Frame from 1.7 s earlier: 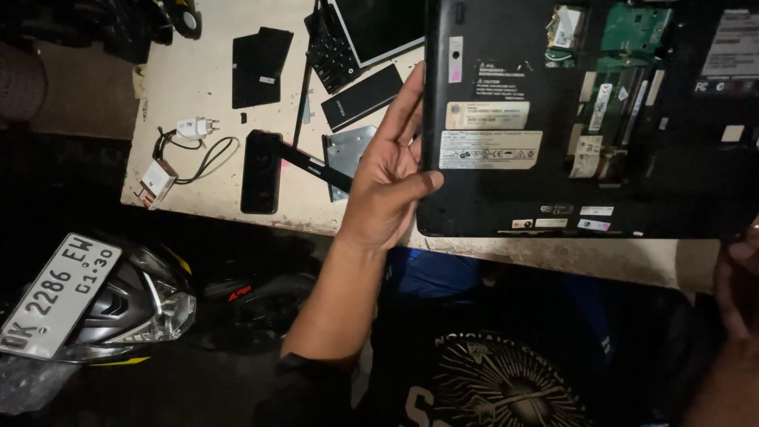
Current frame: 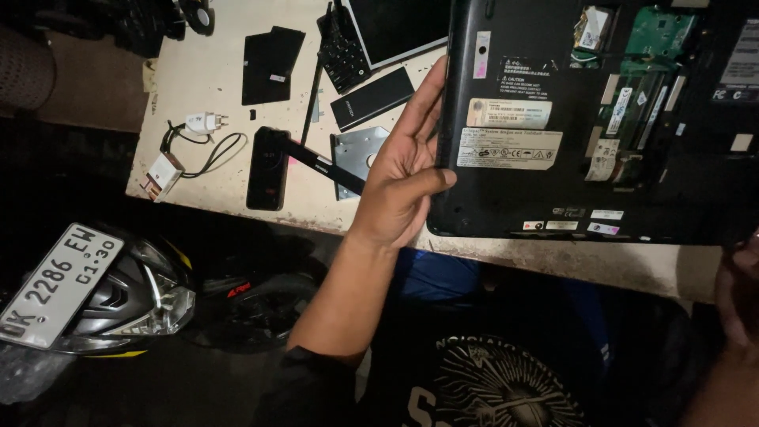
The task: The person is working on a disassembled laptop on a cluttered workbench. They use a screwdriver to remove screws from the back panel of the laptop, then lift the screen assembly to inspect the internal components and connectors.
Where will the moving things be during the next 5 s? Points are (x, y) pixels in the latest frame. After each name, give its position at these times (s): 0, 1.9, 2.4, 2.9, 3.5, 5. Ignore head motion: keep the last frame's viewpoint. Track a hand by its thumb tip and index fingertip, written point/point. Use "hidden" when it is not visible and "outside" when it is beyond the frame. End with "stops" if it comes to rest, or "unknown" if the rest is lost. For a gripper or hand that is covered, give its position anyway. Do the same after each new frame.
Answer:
silver precision screwdriver: hidden hidden hidden hidden (517, 261) (480, 247)
left hand: (462, 179)/(442, 65) (468, 176)/(431, 73) (463, 183)/(427, 84) (465, 183)/(431, 87) (467, 179)/(431, 81) (478, 178)/(441, 75)

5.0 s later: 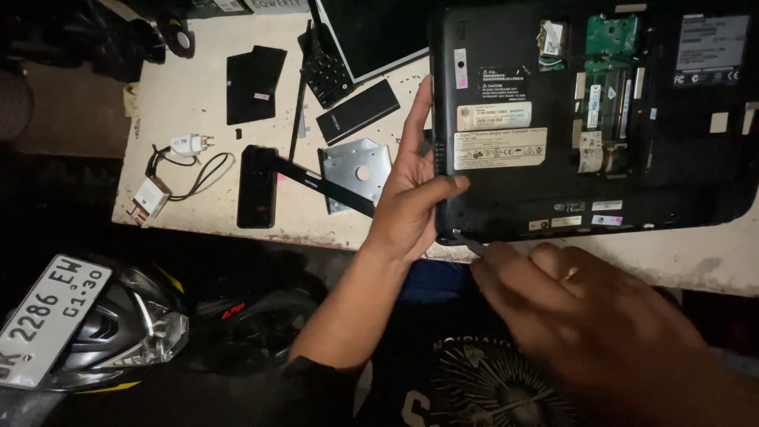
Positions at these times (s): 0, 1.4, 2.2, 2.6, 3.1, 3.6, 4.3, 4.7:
black laptop base: (596, 119) (605, 121) (608, 126) (611, 129) (603, 127) stops
left hand: (471, 181)/(427, 83) (476, 186)/(426, 90) (478, 190)/(430, 94) (481, 195)/(434, 95) (475, 190)/(428, 95) stops
right hand: (519, 295)/(485, 270) (526, 306)/(465, 273) (530, 307)/(465, 283) (517, 291)/(463, 262) (512, 307)/(459, 276) (492, 280)/(485, 265) (491, 296)/(470, 263) (518, 295)/(471, 271)

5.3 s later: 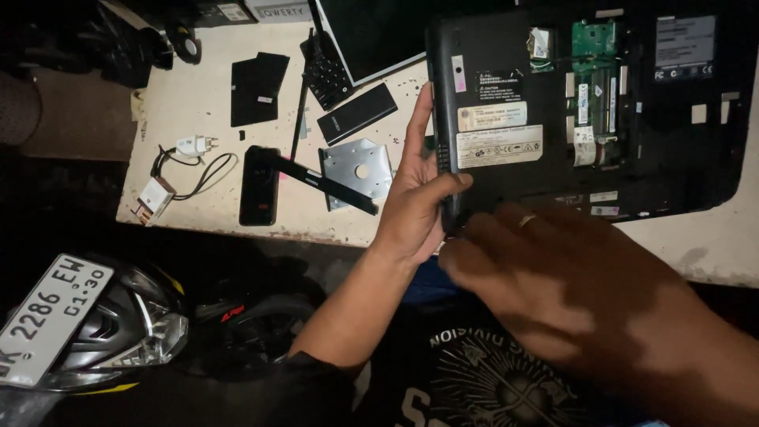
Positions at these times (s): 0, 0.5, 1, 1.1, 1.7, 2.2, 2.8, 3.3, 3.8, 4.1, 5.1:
silver precision screwdriver: hidden hidden hidden hidden hidden hidden (537, 242) (539, 246) (539, 256) (534, 262) (533, 271)
right hand: (495, 288)/(460, 251) (516, 305)/(469, 247) (518, 305)/(470, 252) (506, 283)/(465, 246) (488, 273)/(490, 254) (514, 289)/(503, 285) (555, 245)/(580, 274) (562, 245)/(580, 269) (574, 259)/(582, 245) (559, 255)/(570, 276) (557, 287)/(575, 306)

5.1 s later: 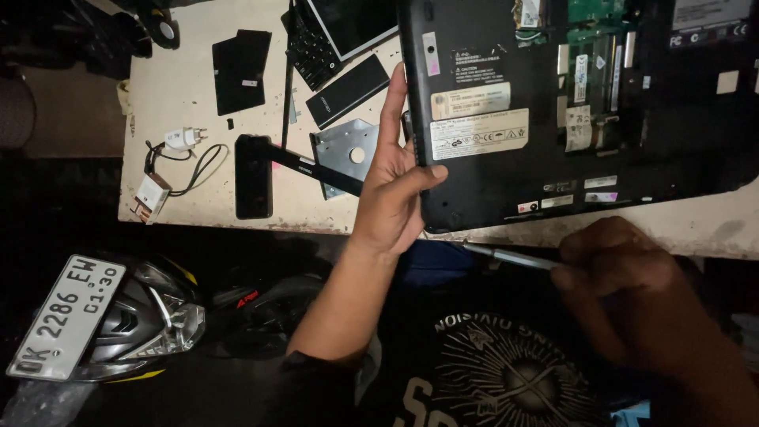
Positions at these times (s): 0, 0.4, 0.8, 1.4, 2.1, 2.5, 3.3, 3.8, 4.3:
black laptop base: (584, 90) (577, 87) (575, 87) (577, 94) (586, 109) (580, 111) (556, 105) (544, 102) (546, 98)
silver precision screwdriver: (536, 262) (538, 265) (551, 260) (545, 261) (565, 248) (667, 227) (753, 193) outside hidden
left hand: (449, 171)/(399, 73) (442, 168)/(392, 73) (441, 171)/(392, 74) (443, 176)/(395, 80) (449, 190)/(405, 88) (441, 185)/(399, 88) (410, 163)/(373, 82) (405, 163)/(374, 81) (403, 165)/(373, 85)
right hand: (562, 279)/(582, 300) (568, 281)/(589, 302) (609, 275)/(664, 278) (604, 284)/(655, 295) (624, 270)/(674, 281) (678, 246)/(691, 237) outside (750, 201)/outside (713, 156)/(714, 122)

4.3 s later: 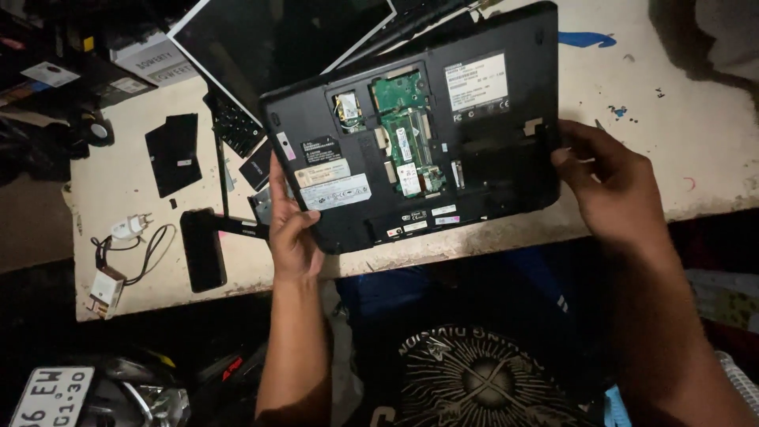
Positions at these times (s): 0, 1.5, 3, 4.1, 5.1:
black laptop base: (419, 133) (421, 149) (444, 155) (436, 153) (433, 143)
small wireless card with white label: (346, 107) (346, 107) (365, 148) (363, 160) (342, 134)
left hand: (317, 214)/(278, 150) (296, 195)/(277, 160) (339, 214)/(302, 168) (334, 209)/(300, 166) (328, 201)/(293, 161)
right hand: (558, 154)/(555, 125) (551, 182)/(557, 152) (399, 157)/(396, 143) (412, 156)/(421, 143) (505, 151)/(513, 129)

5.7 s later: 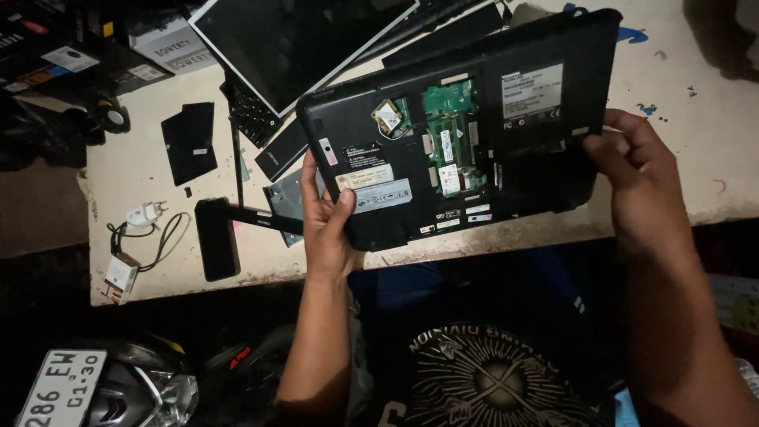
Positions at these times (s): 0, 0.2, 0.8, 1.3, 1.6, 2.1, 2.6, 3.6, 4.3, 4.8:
black laptop base: (460, 138) (463, 138) (461, 136) (462, 136) (468, 140) (475, 136) (474, 133) (473, 137) (477, 135) (452, 123)
left hand: (350, 193)/(312, 152) (353, 194)/(315, 152) (352, 194)/(314, 153) (354, 195)/(315, 155) (359, 199)/(318, 157) (371, 202)/(328, 163) (376, 207)/(331, 169) (378, 207)/(330, 169) (388, 212)/(339, 173) (357, 198)/(315, 162)
right hand: (593, 140)/(594, 115) (586, 139)/(596, 119) (588, 144)/(597, 110) (542, 174)/(566, 147) (491, 185)/(490, 183) (496, 163)/(503, 176) (497, 160)/(505, 162) (501, 165)/(507, 166) (512, 167)/(520, 169) (568, 176)/(568, 164)

